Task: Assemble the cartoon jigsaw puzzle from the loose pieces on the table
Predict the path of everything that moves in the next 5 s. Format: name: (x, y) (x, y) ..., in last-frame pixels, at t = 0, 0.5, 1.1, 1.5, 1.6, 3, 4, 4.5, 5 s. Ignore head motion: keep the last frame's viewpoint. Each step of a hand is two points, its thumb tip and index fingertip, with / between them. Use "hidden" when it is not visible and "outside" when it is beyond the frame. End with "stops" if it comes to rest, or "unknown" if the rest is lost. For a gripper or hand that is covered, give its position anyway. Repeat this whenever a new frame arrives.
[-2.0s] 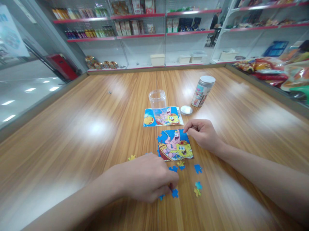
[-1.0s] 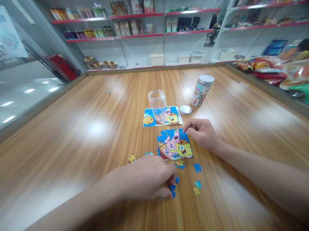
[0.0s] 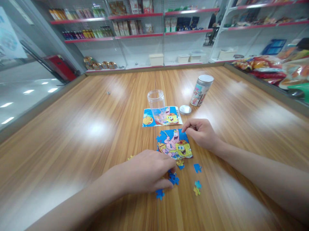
blue jigsaw piece: (171, 176) (149, 121) (160, 132) stops
left hand: (172, 187)/(168, 177) (154, 124)/(152, 125) (159, 132)/(161, 132) (158, 133)/(161, 133) (158, 133)/(160, 133) (151, 129)/(158, 127) (154, 134)/(164, 131) (154, 135)/(162, 133) (150, 127)/(154, 129)
right hand: (187, 130)/(183, 134) (186, 131)/(181, 135) (186, 133)/(183, 138) (183, 137)/(179, 141) (183, 137)/(179, 141) (175, 149)/(167, 143) (175, 149)/(167, 144) (175, 149)/(166, 143) (185, 129)/(180, 131)

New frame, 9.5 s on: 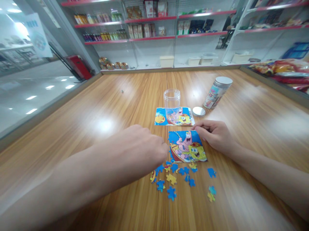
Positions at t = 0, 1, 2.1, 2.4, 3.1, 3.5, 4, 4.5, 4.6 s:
blue jigsaw piece: (160, 169) hidden (159, 130) (159, 131) (166, 134) stops
left hand: (153, 152)/(156, 161) (161, 157)/(160, 163) (158, 128)/(161, 126) (158, 133)/(162, 129) (161, 132)/(168, 130) (159, 134)/(169, 136) (158, 134)/(168, 131) (158, 135)/(170, 128) (159, 136)/(170, 130)
right hand: (196, 128)/(193, 132) (195, 129)/(193, 133) (194, 129)/(191, 133) (192, 132)/(190, 136) (191, 133)/(188, 137) (190, 134)/(187, 137) (190, 136)/(187, 138) stops

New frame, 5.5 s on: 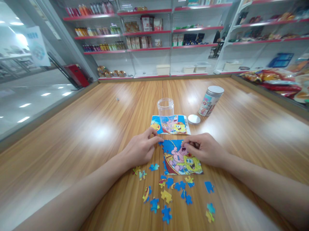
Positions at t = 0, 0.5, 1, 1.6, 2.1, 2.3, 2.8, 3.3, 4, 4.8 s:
left hand: (152, 145)/(163, 141) (152, 144)/(161, 141) (154, 145)/(164, 142) (154, 145)/(167, 137) (153, 145)/(166, 134) (153, 145)/(166, 139) (155, 146)/(165, 142) (154, 143)/(163, 139) (155, 144)/(163, 142) (153, 172)/(158, 167)
right hand: (185, 146)/(184, 150) (185, 146)/(184, 150) (185, 147)/(183, 150) (186, 148)/(182, 148) (186, 148)/(182, 148) (186, 148)/(182, 148) (186, 148)/(182, 148) (187, 144)/(184, 145) (194, 137)/(192, 138) (192, 141)/(190, 144)

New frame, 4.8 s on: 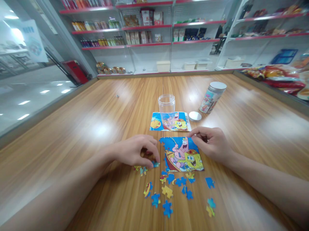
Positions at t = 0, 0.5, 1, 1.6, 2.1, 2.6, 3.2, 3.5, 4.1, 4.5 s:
blue and turquoise jigsaw piece: (155, 164) (154, 153) (156, 147) (156, 160) (150, 168) stops
blue jigsaw edge piece: (210, 182) (210, 182) (210, 182) (210, 182) (210, 182) (209, 184) (171, 149) (159, 139) (155, 140) (154, 145)
left hand: (154, 168)/(159, 163) (156, 160)/(153, 151) (154, 150)/(156, 146) (154, 159)/(153, 163) (151, 162)/(161, 154) (156, 160)/(166, 152) (168, 148)/(163, 154) (158, 136)/(154, 143) (156, 143)/(157, 141) (154, 148)/(154, 147)
right hand: (193, 138)/(191, 140) (192, 138)/(189, 141) (191, 139)/(188, 141) (191, 140)/(187, 141) (201, 171)/(207, 168) (212, 185)/(212, 185) (176, 150)/(175, 151) (181, 149)/(179, 150) (180, 151)/(179, 153) (183, 161)/(181, 162)

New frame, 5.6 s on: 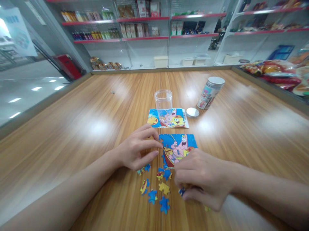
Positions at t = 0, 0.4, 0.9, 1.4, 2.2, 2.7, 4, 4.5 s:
blue jigsaw piece: (182, 191) (170, 166) (157, 138) stops
left hand: (156, 154)/(163, 151) (169, 169)/(172, 170) (156, 133)/(152, 138) (154, 138)/(157, 135) (158, 139)/(155, 137) (158, 139)/(156, 137) (157, 140)/(156, 137) (155, 141)/(155, 135)
right hand: (186, 198)/(182, 189) (173, 167)/(176, 168) (177, 152)/(175, 153) (176, 153)/(174, 154) (176, 154)/(174, 155) (176, 154)/(174, 155) (182, 148)/(174, 145) (180, 148)/(175, 148)

